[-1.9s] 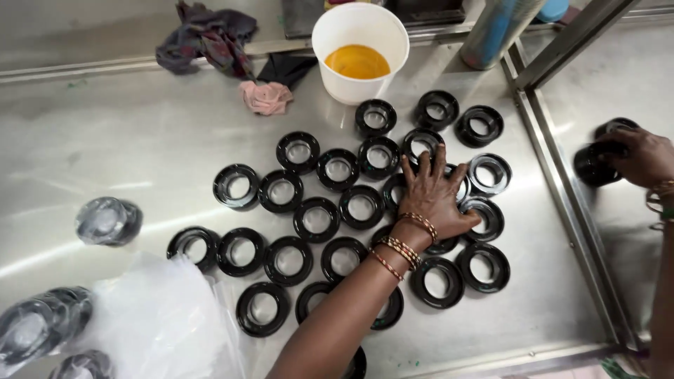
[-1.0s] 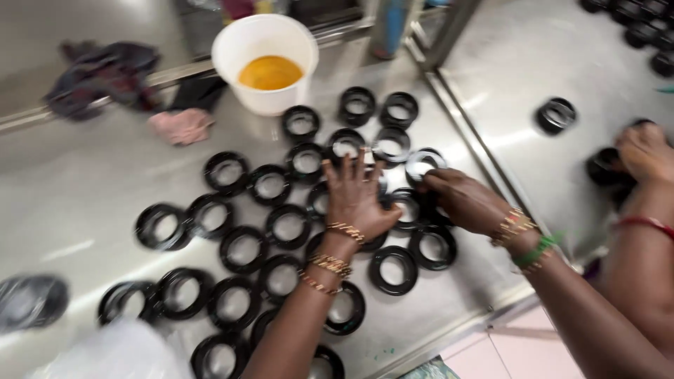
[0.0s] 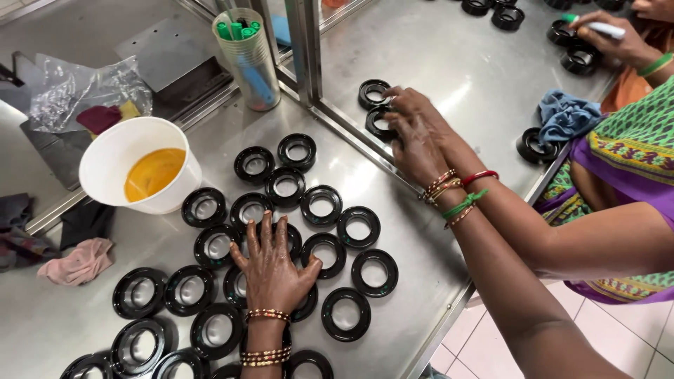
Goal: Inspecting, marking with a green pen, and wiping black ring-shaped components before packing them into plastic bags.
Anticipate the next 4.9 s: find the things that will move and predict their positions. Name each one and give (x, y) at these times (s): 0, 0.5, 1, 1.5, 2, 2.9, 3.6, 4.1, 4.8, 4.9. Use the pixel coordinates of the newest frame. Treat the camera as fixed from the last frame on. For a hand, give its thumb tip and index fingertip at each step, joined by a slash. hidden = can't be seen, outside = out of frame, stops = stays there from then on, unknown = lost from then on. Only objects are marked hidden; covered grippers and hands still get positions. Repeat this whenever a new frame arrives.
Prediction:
pink cloth: (77, 262) (77, 262) (77, 262) (77, 262) (77, 262) (80, 197) (154, 171) (140, 234) outside (103, 360)
bunch of black rings: hidden (398, 116) (408, 124) (350, 172) (319, 201) hidden hidden hidden hidden hidden
left hand: (315, 262)/(281, 215) (316, 266)/(282, 219) (312, 267)/(277, 221) (309, 268)/(274, 222) (298, 286)/(254, 247) outside outside outside outside outside
right hand: (396, 140)/(385, 119) (384, 121)/(412, 123) (415, 129)/(419, 127) (352, 194)/(338, 167) (319, 193)/(302, 169) (74, 187)/(78, 200) (143, 173)/(154, 161) unknown

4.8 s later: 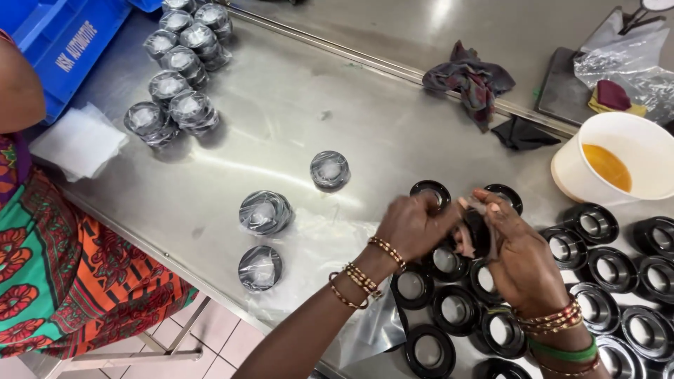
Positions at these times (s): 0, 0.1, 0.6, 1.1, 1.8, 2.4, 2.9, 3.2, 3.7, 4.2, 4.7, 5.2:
pink cloth: (467, 232) (486, 218) (584, 241) (516, 210) (472, 196) (495, 214) (443, 222) (473, 220) (524, 237) (448, 231) (476, 225) (446, 229)
black ring: (473, 232) (472, 223) (375, 151) (323, 82) stops
black ring: (430, 196) (430, 196) (430, 196) (440, 193) (448, 182) (375, 119) stops
black ring: (408, 238) (408, 238) (408, 238) (408, 238) (408, 238) (419, 235) (435, 219) (444, 212) (306, 106) stops
black ring: (447, 260) (447, 260) (447, 260) (447, 260) (447, 260) (447, 260) (447, 260) (447, 260) (396, 268) (416, 219) (392, 195) (443, 225)
left hand: (470, 232)/(448, 210) (479, 225)/(456, 204) (367, 171)/(363, 134) (445, 222)/(439, 179) (446, 210)/(439, 166) (401, 251)/(428, 219) (443, 222)/(416, 202) (454, 232)/(444, 189) (392, 297)/(393, 248) (414, 244)/(423, 213) (398, 220)/(382, 175) (439, 218)/(415, 208)
right hand: (496, 206)/(471, 196) (504, 202)/(480, 193) (607, 236)/(594, 221) (530, 200)/(521, 186) (496, 194)/(478, 180) (502, 207)/(500, 188) (454, 198)/(434, 192) (488, 204)/(471, 193) (549, 224)/(530, 209) (464, 217)/(454, 204) (489, 210)/(478, 197) (456, 199)/(431, 197)

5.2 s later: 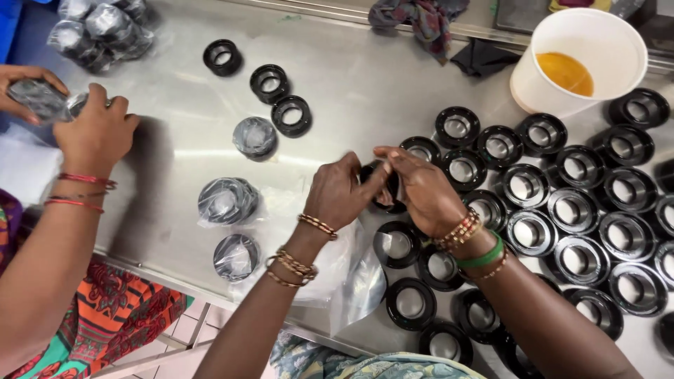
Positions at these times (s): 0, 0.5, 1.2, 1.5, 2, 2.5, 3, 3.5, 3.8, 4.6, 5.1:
pink cloth: (386, 189) (450, 161) (454, 167) (450, 170) (393, 195) (484, 168) (442, 169) (415, 176) (509, 154) (400, 180) (505, 161)
black ring: (381, 186) (325, 146) (263, 78) stops
black ring: (387, 198) (387, 198) (398, 189) (391, 188) (392, 194) (345, 137) (299, 99) stops
black ring: (419, 154) (419, 154) (419, 154) (419, 154) (419, 154) (419, 154) (418, 162) (432, 166) (374, 104) (326, 70) (326, 70)
black ring: (457, 126) (457, 126) (457, 126) (457, 126) (457, 126) (457, 126) (457, 126) (457, 126) (457, 126) (407, 174) (388, 137)
left hand: (383, 178)/(361, 171) (337, 175)/(330, 126) (427, 205)/(387, 164) (415, 194)/(379, 164) (402, 193)/(389, 170) (359, 164)/(349, 117) (419, 190)/(416, 144) (435, 187)/(421, 144) (382, 136)/(390, 95) (409, 182)/(398, 153) (397, 166)/(384, 109)
right hand: (395, 155)/(372, 158) (467, 145)/(454, 130) (473, 152)/(464, 133) (468, 154)/(458, 136) (411, 164)/(386, 163) (504, 148)/(485, 137) (456, 156)/(445, 141) (447, 151)/(427, 147) (532, 140)/(521, 123) (422, 150)/(398, 149) (532, 141)/(510, 134)

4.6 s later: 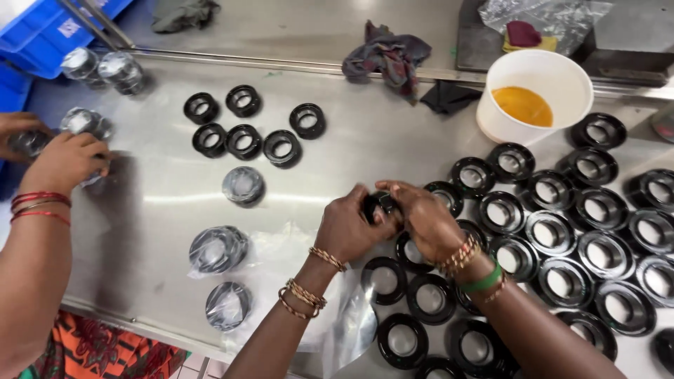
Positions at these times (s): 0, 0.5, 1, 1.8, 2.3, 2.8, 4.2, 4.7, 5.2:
pink cloth: (380, 214) (475, 190) (543, 200) (423, 214) (434, 206) (526, 173) (512, 204) (413, 238) (478, 209)
black ring: (282, 148) (282, 148) (244, 144) stops
black ring: (307, 120) (307, 120) (263, 114) (248, 115) stops
black ring: (381, 210) (365, 175) (300, 123) stops
black ring: (442, 198) (442, 198) (442, 198) (432, 209) (392, 196) (272, 145) stops
black ring: (473, 176) (473, 176) (473, 176) (473, 176) (473, 176) (490, 171) (301, 154) stops
black ring: (419, 247) (419, 247) (419, 247) (419, 247) (419, 247) (419, 247) (424, 243) (417, 230) (375, 201)
left hand: (388, 216)/(376, 188) (379, 200)/(363, 148) (322, 138)/(301, 106) (429, 220)/(437, 189) (400, 210)/(391, 175) (490, 202)/(486, 156) (439, 266)/(417, 219) (425, 243)/(421, 213) (390, 225)/(381, 180)
right hand: (398, 185)/(377, 185) (497, 171)/(477, 165) (573, 180)/(553, 168) (446, 179)/(423, 178) (457, 188)/(438, 180) (551, 161)/(542, 148) (540, 189)/(522, 176) (432, 209)/(410, 207) (495, 197)/(483, 182)

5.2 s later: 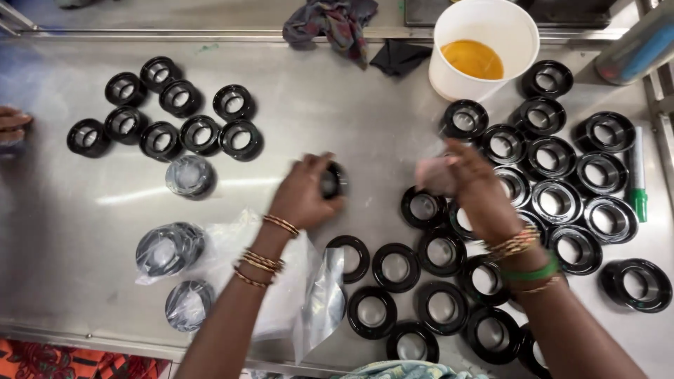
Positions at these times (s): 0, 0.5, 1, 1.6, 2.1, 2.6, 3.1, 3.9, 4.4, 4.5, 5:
pink cloth: (436, 174) (451, 170) (396, 214) (414, 171) (389, 182) (421, 178) (479, 170) (465, 196) (381, 223) (365, 228) (391, 210)
black ring: (241, 140) (241, 140) (241, 140) (241, 140) (241, 140) (241, 140) (214, 141) (171, 147) stops
black ring: (330, 180) (150, 194) stops
black ring: (423, 206) (408, 196) (398, 212) (276, 112) (276, 112) (276, 112) (247, 110) (187, 99) stops
black ring: hidden hidden hidden hidden (386, 179) (384, 178) (277, 139) (208, 132) stops
black ring: (345, 259) (345, 259) (345, 259) (345, 259) (345, 259) (345, 259) (345, 259) (356, 274) (356, 223) (359, 234) (381, 220)
left hand: (350, 203)/(335, 155) (403, 233)/(410, 178) (392, 195)/(371, 192) (391, 193)/(381, 131) (382, 208)/(381, 162) (403, 191)/(381, 150) (302, 152)/(274, 110) (370, 300)/(354, 246) (361, 250)/(367, 198) (369, 244)/(364, 196) (386, 240)/(366, 202)
right hand: (450, 161)/(439, 146) (464, 155)/(457, 137) (409, 170)/(382, 178) (433, 150)/(418, 139) (395, 156)/(374, 155) (434, 171)/(417, 158) (507, 146)/(486, 136) (485, 174)/(465, 161) (379, 195)/(358, 188) (379, 186)/(353, 186) (400, 196)/(387, 173)

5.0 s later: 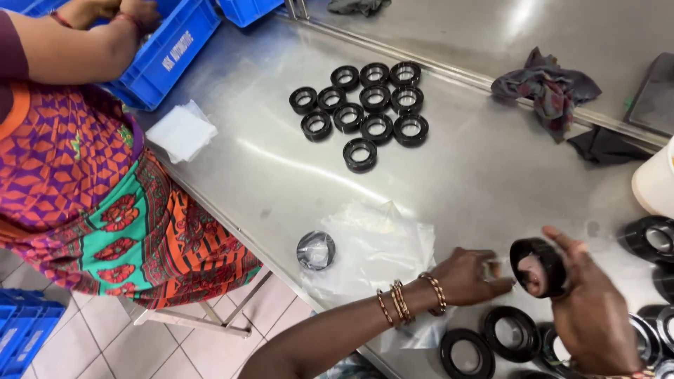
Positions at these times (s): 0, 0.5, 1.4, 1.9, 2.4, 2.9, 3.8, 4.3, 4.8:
pink cloth: (534, 272) (522, 247) (571, 296) (507, 296) (611, 319) (569, 312) (542, 310) (579, 286) (632, 295)
black ring: (538, 267) (497, 239) (379, 188) stops
black ring: (510, 333) (510, 333) (502, 325) (508, 290) (453, 227) (437, 181) (437, 181) (437, 181) (424, 136)
black ring: (467, 355) (467, 355) (467, 355) (467, 355) (467, 355) (458, 370) (548, 298) (536, 270) (448, 161)
left hand: (516, 297)/(503, 256) (505, 245)/(499, 216) (502, 358)/(504, 291) (513, 277)/(483, 264) (458, 260)/(467, 219) outside (545, 340)/(574, 279) (551, 266)/(532, 256) (453, 181)/(447, 142)
right hand: (554, 262)/(542, 238) (546, 245)/(528, 224) (588, 288)/(573, 272) (539, 262)/(504, 253) (639, 304)/(610, 287) (596, 300)/(578, 280) (576, 279)/(541, 262) (615, 283)/(594, 262) (665, 291)/(650, 272)

